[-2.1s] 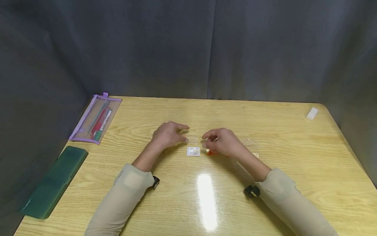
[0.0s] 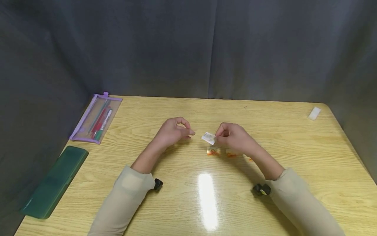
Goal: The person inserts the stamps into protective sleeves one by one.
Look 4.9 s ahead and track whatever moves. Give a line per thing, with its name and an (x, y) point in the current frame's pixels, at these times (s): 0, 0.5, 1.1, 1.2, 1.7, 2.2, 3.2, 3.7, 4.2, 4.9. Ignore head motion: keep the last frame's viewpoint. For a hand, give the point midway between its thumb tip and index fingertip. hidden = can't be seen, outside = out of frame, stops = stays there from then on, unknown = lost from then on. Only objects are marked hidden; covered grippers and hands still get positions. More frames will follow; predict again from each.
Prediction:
white postage stamp: (209, 138) (228, 135) (230, 131) (229, 131) (228, 131) (226, 131) (220, 133) stops
clear plastic sleeve: (193, 133) (197, 127) (203, 132) (204, 134) (205, 137) stops
left hand: (193, 130) (202, 132) (203, 135) (202, 135) (205, 137) (205, 135) stops
right hand: (215, 138) (231, 131) (233, 128) (232, 128) (231, 129) (230, 129) (224, 132) stops

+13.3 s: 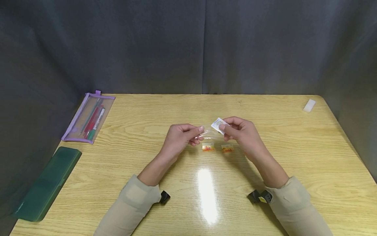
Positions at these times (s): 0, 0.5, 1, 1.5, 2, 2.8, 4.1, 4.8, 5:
white postage stamp: (219, 126) (219, 127) (217, 128) (216, 132) (216, 134) (215, 139) (209, 134) stops
right hand: (219, 126) (218, 126) (217, 127) (216, 132) (216, 135) (215, 140) (217, 131) (215, 132) (214, 132)

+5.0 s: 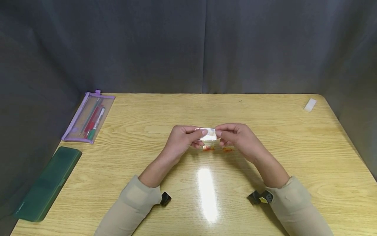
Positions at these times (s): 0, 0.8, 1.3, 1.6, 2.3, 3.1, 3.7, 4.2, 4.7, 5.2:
white postage stamp: (209, 134) (210, 134) (208, 133) (208, 133) (208, 134) (209, 136) (209, 134) (201, 126) (194, 128) (190, 129)
clear plastic sleeve: (207, 134) (209, 134) (207, 133) (207, 133) (208, 134) (209, 136) (208, 134) (200, 126) (193, 128) (189, 129)
left hand: (206, 132) (205, 130) (205, 131) (205, 130) (205, 131) (207, 134) (204, 131) (195, 126) (188, 126) (184, 127)
right hand: (215, 132) (216, 132) (215, 132) (215, 132) (214, 134) (214, 135) (215, 133) (208, 125) (201, 128) (196, 129)

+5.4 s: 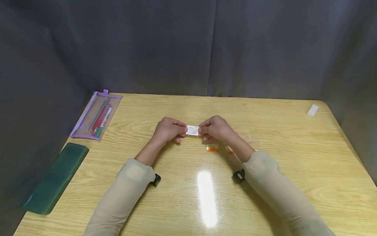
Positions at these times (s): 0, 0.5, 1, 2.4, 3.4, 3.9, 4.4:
orange and yellow postage stamp: (212, 148) (212, 148) (212, 148) (212, 148) (224, 137) (228, 126) (226, 133)
clear plastic sleeve: hidden hidden (214, 135) (214, 135) (211, 129) (207, 125) (209, 132)
left hand: (188, 128) (185, 129) (193, 124) (210, 133) (206, 129) (207, 129) (206, 132)
right hand: (199, 129) (200, 128) (213, 127) (216, 146) (226, 136) (229, 126) (228, 131)

